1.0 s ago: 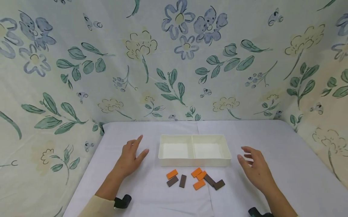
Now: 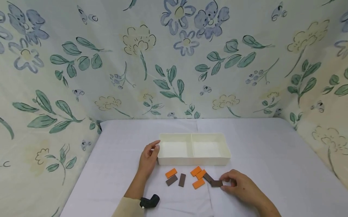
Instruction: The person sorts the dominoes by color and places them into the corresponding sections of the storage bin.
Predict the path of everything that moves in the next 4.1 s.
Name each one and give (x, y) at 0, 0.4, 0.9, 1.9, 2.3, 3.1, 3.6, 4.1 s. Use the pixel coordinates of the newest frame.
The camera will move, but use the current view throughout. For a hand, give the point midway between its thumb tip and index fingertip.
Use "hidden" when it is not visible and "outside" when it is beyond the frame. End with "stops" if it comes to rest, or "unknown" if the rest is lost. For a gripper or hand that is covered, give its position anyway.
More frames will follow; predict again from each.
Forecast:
brown domino: (217, 183) (216, 181) (212, 177) (178, 143) (168, 143) (166, 144) stops
right hand: (224, 186) (224, 185) (219, 179) (184, 146) (173, 144) stops

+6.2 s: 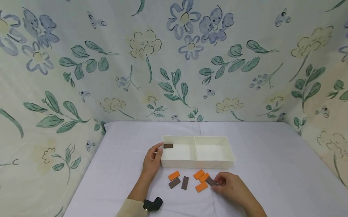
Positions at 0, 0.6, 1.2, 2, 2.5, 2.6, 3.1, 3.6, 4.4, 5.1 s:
brown domino: (212, 182) (212, 182) (212, 180) (208, 169) (203, 164) (201, 162) (185, 150) (172, 150) (168, 150) (168, 149)
right hand: (216, 187) (218, 188) (219, 184) (214, 171) (209, 166) (207, 164) (191, 152) (176, 149) stops

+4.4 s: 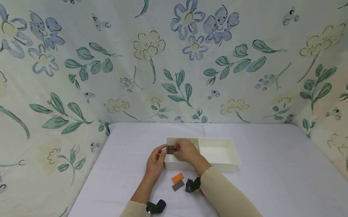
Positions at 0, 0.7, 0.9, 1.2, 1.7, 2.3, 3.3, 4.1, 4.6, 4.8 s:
brown domino: (178, 185) (178, 185) (178, 185) (178, 185) (178, 185) (177, 187) (177, 185) (177, 172) (179, 160) (177, 159)
right hand: (178, 153) (178, 152) (177, 149) (175, 149) (181, 172) (182, 187) (182, 188) (181, 173) (183, 162) (182, 160)

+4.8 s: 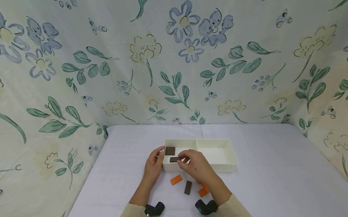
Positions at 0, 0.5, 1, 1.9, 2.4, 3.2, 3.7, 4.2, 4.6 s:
right hand: (180, 161) (179, 159) (176, 159) (175, 154) (173, 151) (185, 165) (191, 185) (192, 188) (193, 188)

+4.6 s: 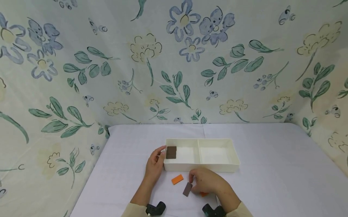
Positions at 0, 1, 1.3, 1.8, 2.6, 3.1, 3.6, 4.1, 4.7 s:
brown domino: (188, 189) (186, 187) (183, 185) (181, 183) (182, 157) (176, 160) (170, 160) stops
right hand: (194, 188) (193, 190) (189, 186) (188, 183) (187, 159) (181, 160) (177, 161) (177, 161) (180, 153)

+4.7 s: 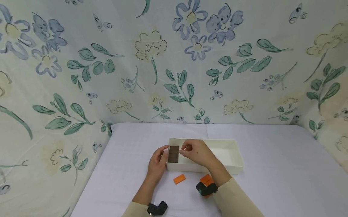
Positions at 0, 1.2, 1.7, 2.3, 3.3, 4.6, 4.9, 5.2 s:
orange domino: (207, 194) (207, 194) (208, 193) (207, 195) (206, 195) (215, 148) (212, 143) (215, 140)
right hand: (184, 153) (217, 193) (214, 193) (216, 197) (215, 198) (221, 148) (219, 142) (222, 139)

